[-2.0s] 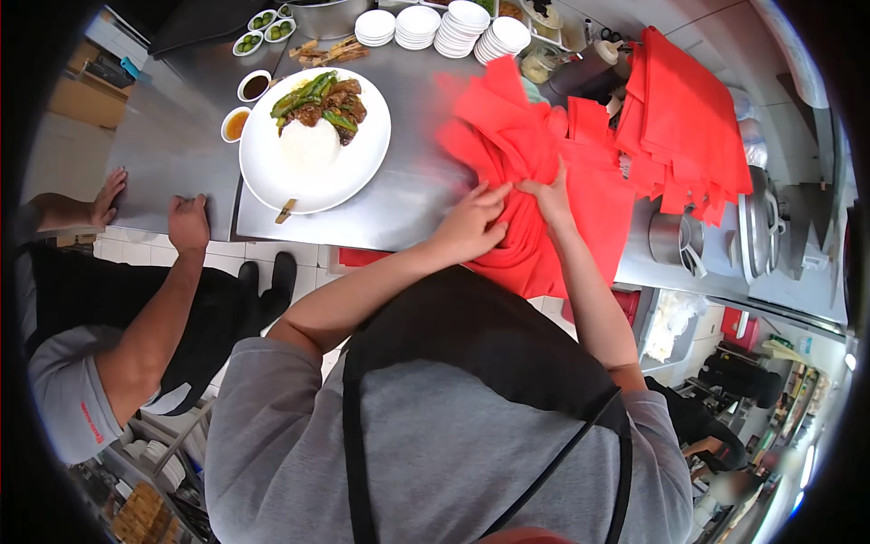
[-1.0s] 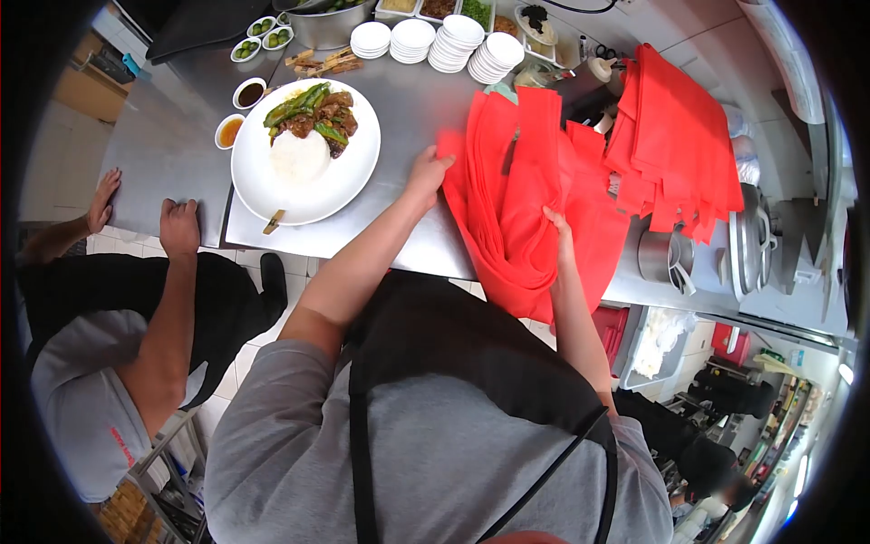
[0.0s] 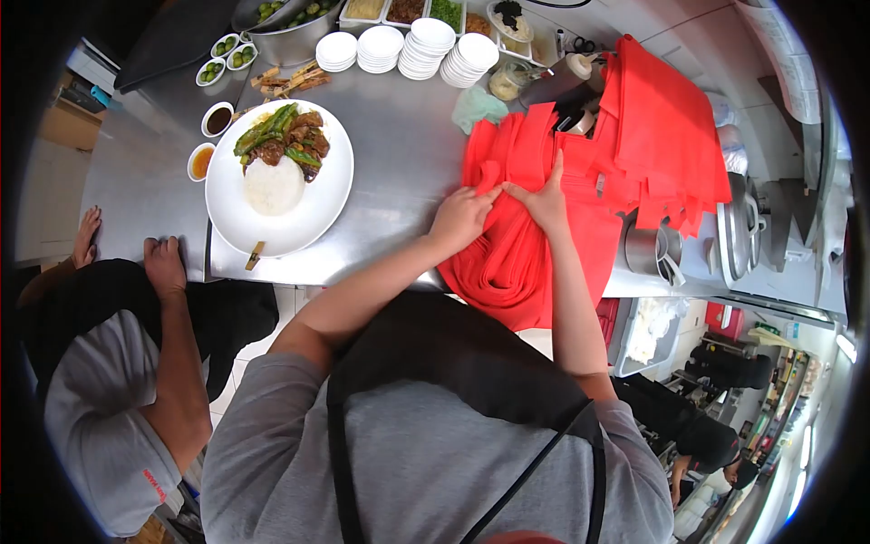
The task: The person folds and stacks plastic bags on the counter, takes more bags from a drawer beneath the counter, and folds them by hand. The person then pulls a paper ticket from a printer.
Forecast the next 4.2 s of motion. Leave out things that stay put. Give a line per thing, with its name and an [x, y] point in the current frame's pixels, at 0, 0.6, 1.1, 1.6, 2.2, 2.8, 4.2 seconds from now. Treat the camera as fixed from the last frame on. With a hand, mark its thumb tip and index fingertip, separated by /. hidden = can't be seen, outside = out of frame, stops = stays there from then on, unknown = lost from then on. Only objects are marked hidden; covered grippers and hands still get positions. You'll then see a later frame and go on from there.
bunch of red bags: [478, 224] [467, 221] [462, 226] [430, 259] [440, 301] [459, 301] [459, 300]
stack of red bags: [551, 238] [545, 241] [546, 246] [539, 257] [551, 255] stops
left hand: [482, 204]/[493, 186] [453, 222]/[450, 183] [449, 220]/[452, 194] [410, 206]/[401, 193] [487, 271]/[497, 265] [515, 296]/[540, 293] [533, 245]/[531, 221]
right hand: [508, 186]/[562, 156] [521, 182]/[560, 161] [461, 264]/[469, 263] [466, 263]/[471, 252] [529, 233]/[533, 220] [543, 277]/[557, 246] [557, 238]/[545, 229]

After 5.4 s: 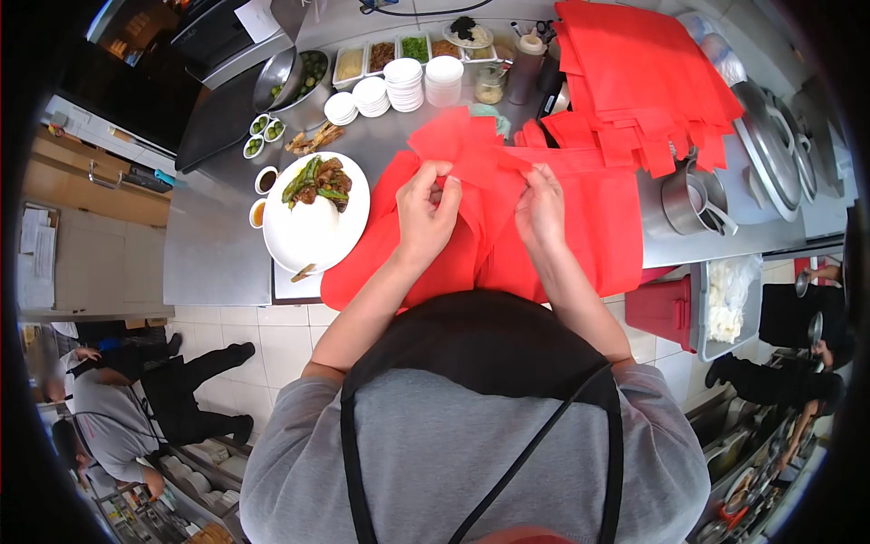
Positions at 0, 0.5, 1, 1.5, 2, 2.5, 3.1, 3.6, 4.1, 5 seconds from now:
bunch of red bags: [421, 245] [415, 248] [421, 250] [422, 249] [421, 250] [435, 252] stops
left hand: [457, 177]/[452, 176] [478, 185]/[476, 162] [470, 183]/[465, 172] [465, 172]/[465, 172] [466, 172]/[468, 177] [451, 168]/[453, 179] [456, 169]/[464, 173] [459, 168]/[467, 173] [445, 165]/[451, 170] [435, 160]/[445, 163]
right hand: [524, 165]/[529, 172] [483, 179]/[494, 165] [492, 176]/[486, 157] [476, 183]/[484, 160] [485, 179]/[490, 164] [519, 167]/[529, 167] [492, 164]/[505, 140] [492, 171]/[490, 162] [506, 169]/[508, 161] [505, 165]/[504, 162]

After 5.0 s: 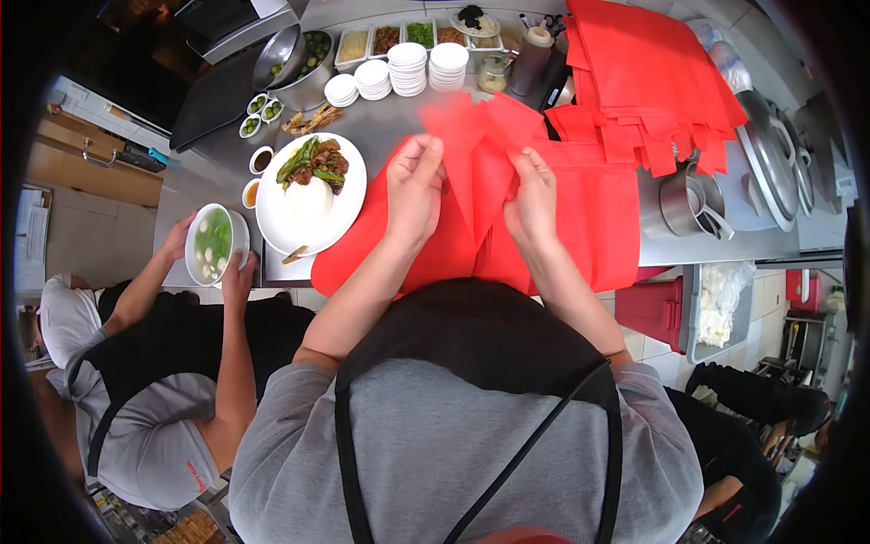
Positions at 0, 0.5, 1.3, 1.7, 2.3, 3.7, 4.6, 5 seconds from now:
bunch of red bags: [440, 237] [440, 236] [439, 238] [439, 235] [413, 238] [544, 48] [661, 65] [653, 63]
left hand: [439, 141]/[449, 145] [445, 139]/[455, 139] [465, 144]/[458, 142] [459, 144]/[459, 147] [411, 149]/[405, 129] [297, 10]/outside outside [424, 102]/[410, 90]
right hand: [510, 151]/[509, 149] [481, 159]/[479, 144] [466, 165]/[478, 148] [493, 150]/[485, 147] [459, 169]/[462, 149] [678, 87]/[707, 42] [675, 66]/[687, 45] [666, 72]/[671, 60]

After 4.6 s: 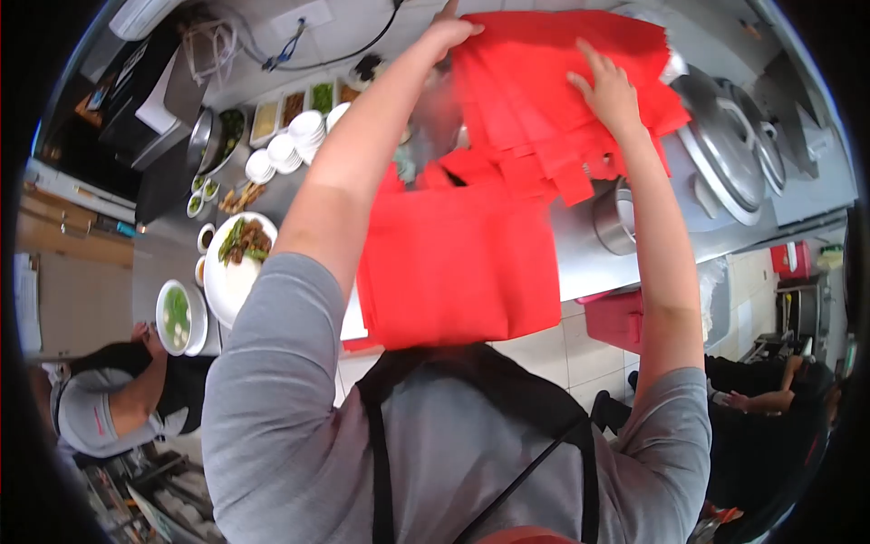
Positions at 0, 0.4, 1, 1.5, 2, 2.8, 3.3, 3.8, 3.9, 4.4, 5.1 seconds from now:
stack of red bags: [459, 261] [459, 261] [440, 270] [442, 262] [442, 263] [460, 266] [462, 273] [467, 273] [469, 275] stops
left hand: [477, 21]/[456, 4] [310, 185]/[302, 170] [356, 230]/[354, 218] [362, 217]/[373, 213] [385, 227]/[384, 201] [391, 226]/[395, 212] [397, 241]/[407, 232] [418, 238]/[383, 192] [420, 234]/[395, 191] [423, 245]/[440, 220] [426, 246]/[442, 227]
right hand: [573, 75]/[586, 45] [550, 90]/[557, 73] [364, 212]/[369, 188] [381, 198]/[384, 195] [368, 210]/[391, 205] [415, 228]/[419, 223] [415, 226]/[420, 221] [433, 237]/[428, 232] [436, 237]/[430, 232] [444, 237]/[435, 230] [451, 233]/[440, 226]

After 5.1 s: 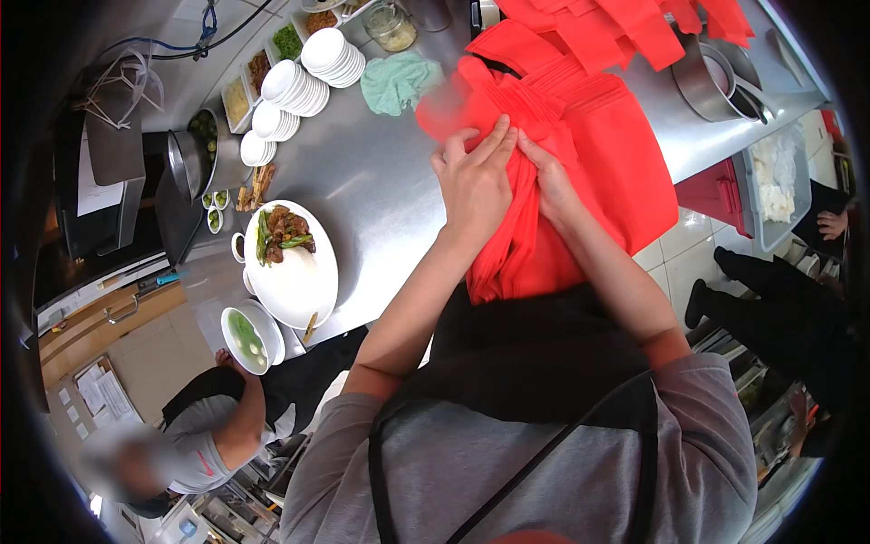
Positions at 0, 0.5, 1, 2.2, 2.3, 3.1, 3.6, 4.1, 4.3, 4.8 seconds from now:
stack of red bags: [568, 184] [562, 182] [560, 182] [550, 183] [539, 185] [535, 193] [549, 211] [542, 176] [539, 176] [515, 182]
left hand: [498, 163]/[511, 132] [463, 138]/[453, 120] [477, 134]/[457, 124] [406, 158]/[420, 155] [405, 169]/[420, 160] [432, 210]/[424, 182] [442, 213]/[425, 187] [427, 167]/[405, 146] [425, 158]/[409, 138] [417, 177]/[405, 151]
right hand: [522, 134]/[503, 128] [507, 141]/[495, 135] [509, 134]/[495, 132] [513, 124]/[496, 125] [503, 129]/[483, 131] [460, 220]/[475, 176] [503, 178]/[521, 151] [438, 134]/[465, 102] [455, 122]/[479, 91] [398, 146]/[404, 89]

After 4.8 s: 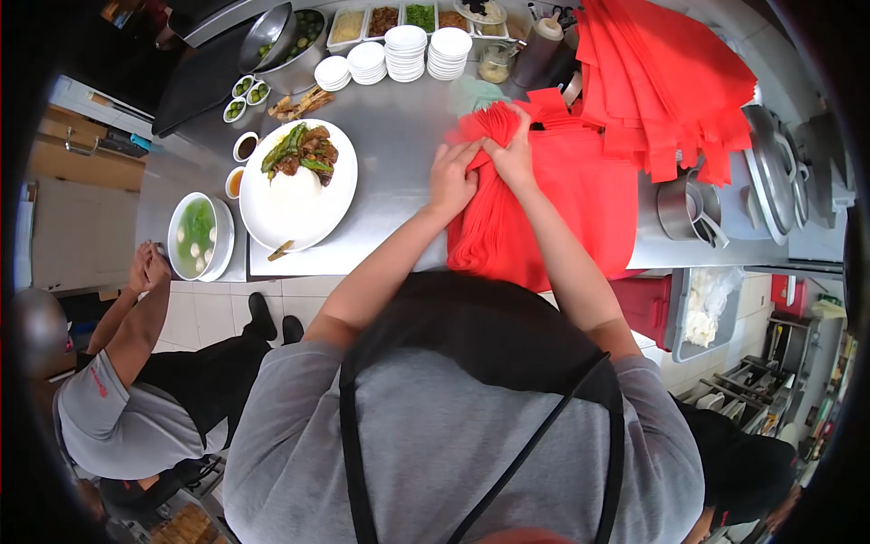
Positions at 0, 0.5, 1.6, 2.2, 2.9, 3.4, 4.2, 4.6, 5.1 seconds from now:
left hand: [472, 167]/[480, 143] [463, 136]/[469, 128] [474, 151]/[473, 139] [463, 140]/[470, 143] [458, 137]/[470, 141] [459, 138]/[469, 144] [443, 149]/[440, 153] [458, 149]/[455, 142] [468, 144]/[455, 133]
right hand: [482, 136]/[509, 105] [478, 136]/[505, 107] [476, 143]/[490, 144] [495, 145]/[491, 137] [484, 144]/[490, 140] [485, 144]/[491, 140] [493, 148]/[504, 151] [490, 145]/[496, 147] [487, 143]/[490, 142]

